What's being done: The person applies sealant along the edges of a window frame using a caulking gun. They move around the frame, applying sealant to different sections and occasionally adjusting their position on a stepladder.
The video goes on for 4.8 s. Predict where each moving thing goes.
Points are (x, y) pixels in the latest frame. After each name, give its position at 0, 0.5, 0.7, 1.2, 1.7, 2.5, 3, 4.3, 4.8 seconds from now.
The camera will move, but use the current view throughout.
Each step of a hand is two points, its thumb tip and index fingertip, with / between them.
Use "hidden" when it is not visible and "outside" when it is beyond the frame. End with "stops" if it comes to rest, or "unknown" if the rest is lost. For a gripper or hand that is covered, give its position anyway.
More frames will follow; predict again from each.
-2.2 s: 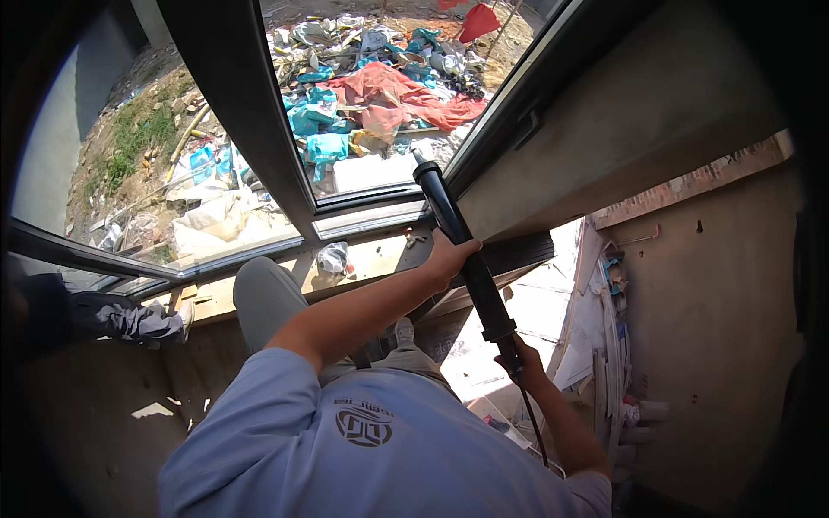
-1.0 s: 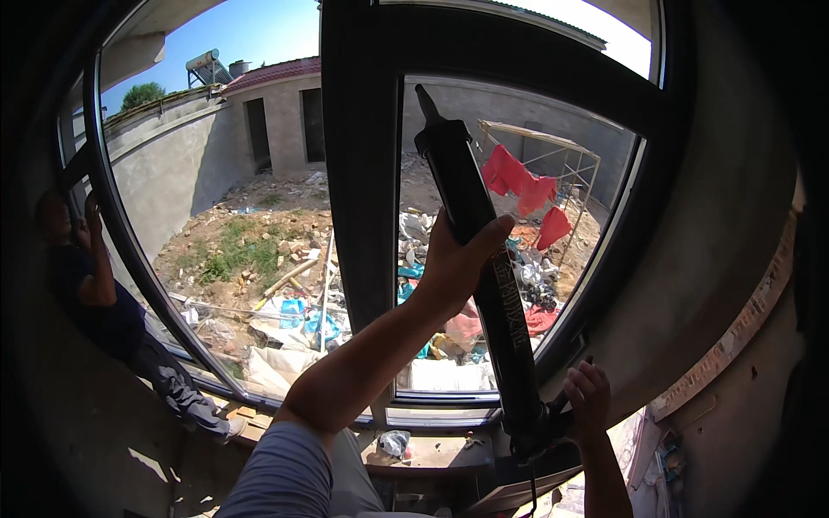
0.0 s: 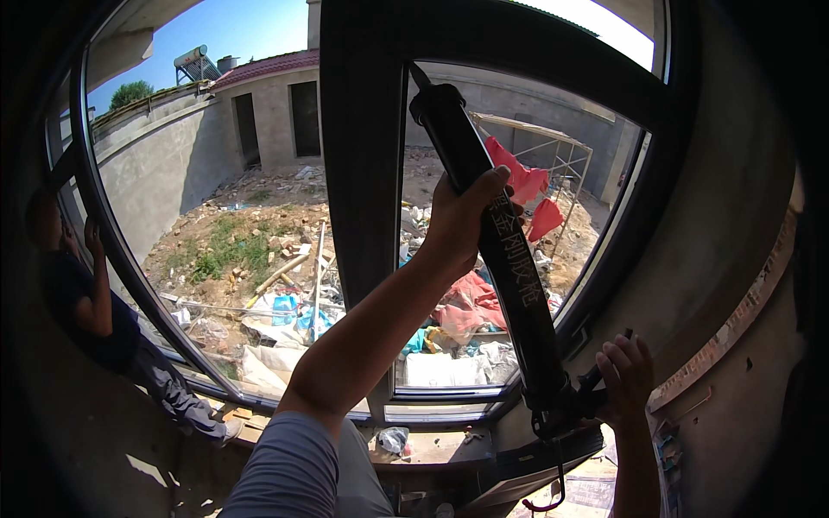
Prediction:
black caulking gun with red hook: (510, 269) (507, 266) (499, 265) (488, 272) (505, 279) (567, 286) (578, 284) (643, 303) (627, 325)
left hand: (501, 172)/(499, 179) (495, 171)/(492, 176) (489, 173)/(489, 178) (487, 178)/(486, 190) (521, 192)/(511, 197) (595, 208)/(577, 204) (602, 207)/(587, 206) (670, 234)/(664, 229) (667, 222)/(654, 227)
right hand: (589, 386)/(602, 356) (576, 386)/(598, 358) (566, 388)/(587, 359) (549, 398)/(572, 380) (541, 405)/(571, 397) (586, 409)/(604, 400) (607, 399)/(619, 385) (640, 389)/(647, 398) (575, 440)/(628, 391)

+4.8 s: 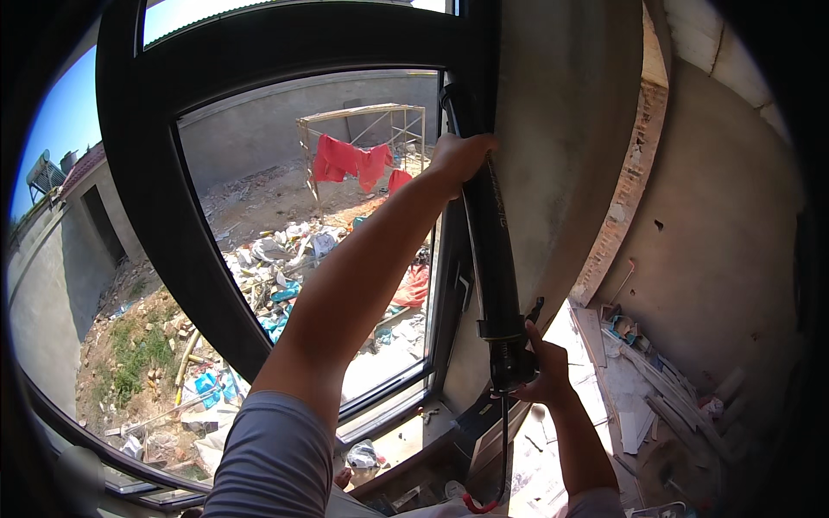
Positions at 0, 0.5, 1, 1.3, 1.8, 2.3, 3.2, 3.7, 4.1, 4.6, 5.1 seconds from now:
black caulking gun with red hook: (492, 259) (469, 266) (414, 260) (375, 244) (289, 208) (299, 181) (284, 172) (300, 209) (321, 271) (341, 329) (350, 340)
left hand: (494, 143)/(484, 154) (472, 138)/(462, 145) (463, 402)/(443, 334) (403, 347)/(396, 307) (279, 369)/(256, 269) (253, 361)/(300, 331) (202, 361)/(253, 365) (236, 384)/(283, 415) (285, 426)/(303, 434) (338, 445)/(336, 433) (358, 451)/(354, 428)
right hand: (504, 384)/(528, 318) (486, 365)/(522, 305) (408, 376)/(461, 301) (397, 397)/(407, 292) (389, 75)/(374, 91) (381, 79)/(365, 91) (391, 72)/(364, 88) (395, 111)/(374, 123) (399, 163)/(384, 174) (401, 211)/(391, 221) (404, 214)/(395, 225)

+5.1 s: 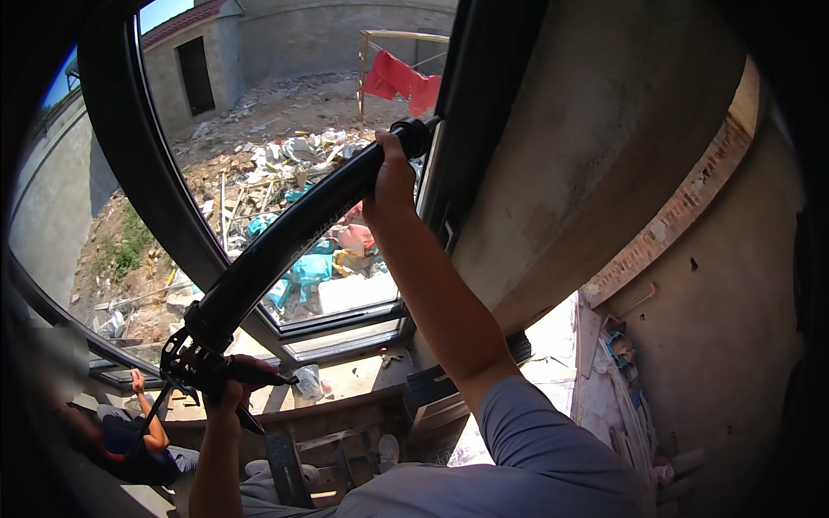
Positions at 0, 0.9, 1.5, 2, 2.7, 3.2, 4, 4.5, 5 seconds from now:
black caulking gun with red hook: (263, 263) (285, 294) (314, 335) (325, 349) (330, 353) (325, 354) (329, 368) (333, 375) (334, 374)
left hand: (232, 388)/(252, 359) (265, 395)/(270, 394) (295, 408)/(294, 414) (308, 419)/(304, 421) (318, 423)/(314, 406) (306, 425)/(299, 412) (307, 420)/(304, 414) (314, 414)/(310, 408) (316, 416)/(310, 410)
right hand: (382, 131)/(374, 143) (381, 173)/(373, 181) (379, 232)/(378, 239) (379, 261)/(376, 269) (379, 266)/(376, 274) (377, 274)/(374, 284) (377, 303)/(374, 312) (380, 315)/(376, 323) (380, 316)/(374, 324)

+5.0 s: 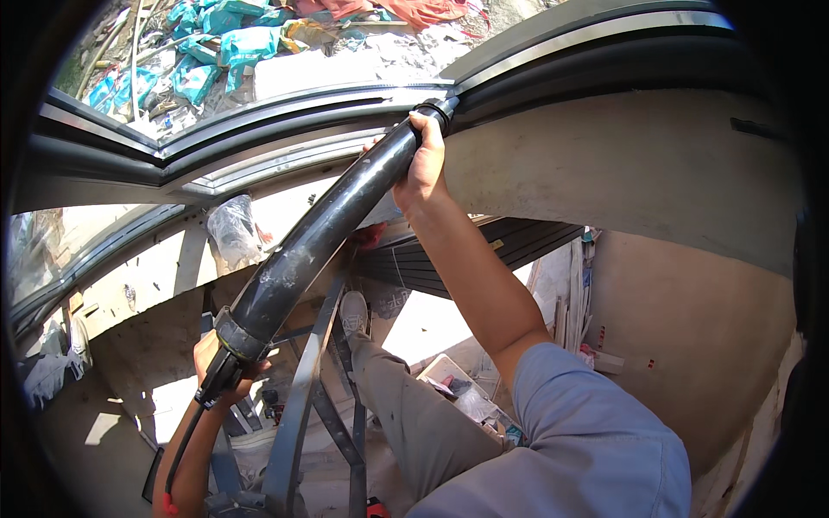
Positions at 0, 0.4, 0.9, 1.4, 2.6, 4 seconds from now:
black caulking gun with red hook: (301, 256) (320, 277) (398, 283) (526, 314) (527, 299) (516, 311)
left hand: (274, 362)/(255, 347) (282, 422)/(256, 357) outside/(362, 394) (536, 484)/(523, 381) (513, 190)/(506, 211) (489, 193)/(464, 215)
right hand: (417, 114)/(391, 127) (424, 115)/(394, 130) (437, 107)/(401, 127) (457, 400)/(460, 339) (504, 425)/(515, 389) (512, 439)/(492, 440)

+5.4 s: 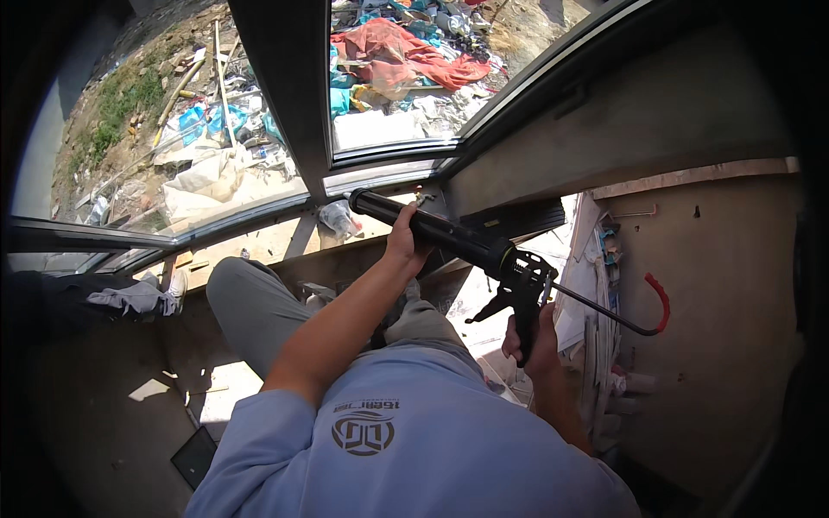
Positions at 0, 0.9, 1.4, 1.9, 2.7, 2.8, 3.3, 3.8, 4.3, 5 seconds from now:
black caulking gun with red hook: (469, 246) (431, 250) (451, 251) (421, 284) (438, 260) (443, 271) (432, 250) (426, 237) (396, 256) (389, 270)
left hand: (415, 202)/(432, 212) (364, 253)/(360, 252) (348, 255)/(348, 257) (461, 305)/(474, 253) (451, 279)/(441, 247) (459, 281)/(448, 252) (450, 275)/(435, 252) (424, 257)/(416, 236) (380, 280)/(354, 247) (340, 277)/(334, 269)
right hand: (554, 300)/(512, 315) (458, 284)/(460, 296) (502, 281)/(495, 303) (452, 315)/(441, 302) (457, 279)/(478, 264) (469, 271)/(486, 263) (460, 266)/(473, 258) (441, 245)/(454, 249) (420, 272)/(428, 253) (413, 274)/(416, 267)

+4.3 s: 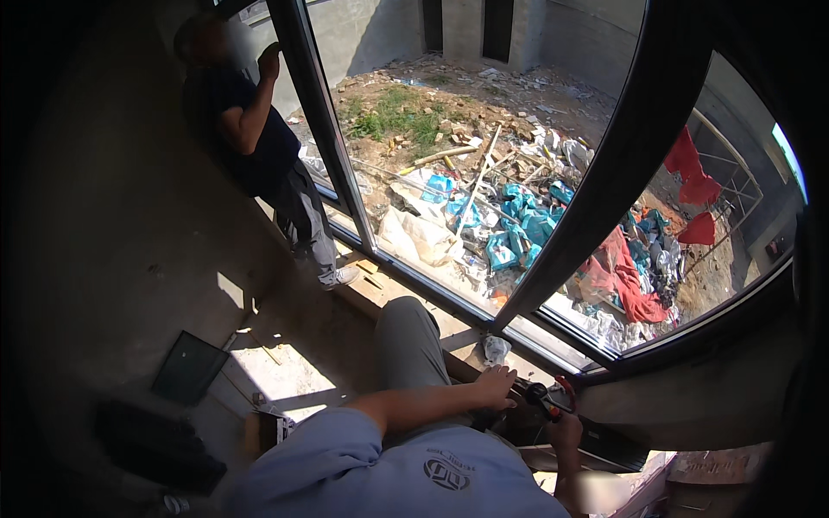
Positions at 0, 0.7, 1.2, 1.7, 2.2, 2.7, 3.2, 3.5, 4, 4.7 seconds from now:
black caulking gun with red hook: (534, 395) (510, 407) (504, 400) (499, 400) (499, 398) (501, 404) (518, 405) (517, 407) (498, 398) (506, 401)
left hand: (511, 402)/(513, 368) (487, 379)/(484, 372) (491, 412)/(502, 399) (489, 405)/(501, 395) (495, 402)/(500, 395) (509, 406)/(505, 393) (512, 402)/(497, 394) (511, 405)/(492, 393) (506, 404)/(490, 392) (511, 407)/(495, 398)
right hand: (539, 417)/(553, 410) (522, 422)/(528, 419) (512, 411)/(513, 407) (502, 419)/(504, 412) (506, 415)/(510, 408) (500, 406)/(505, 398) (533, 415)/(542, 408) (533, 414)/(540, 408) (495, 404)/(490, 397) (506, 406)/(492, 406)

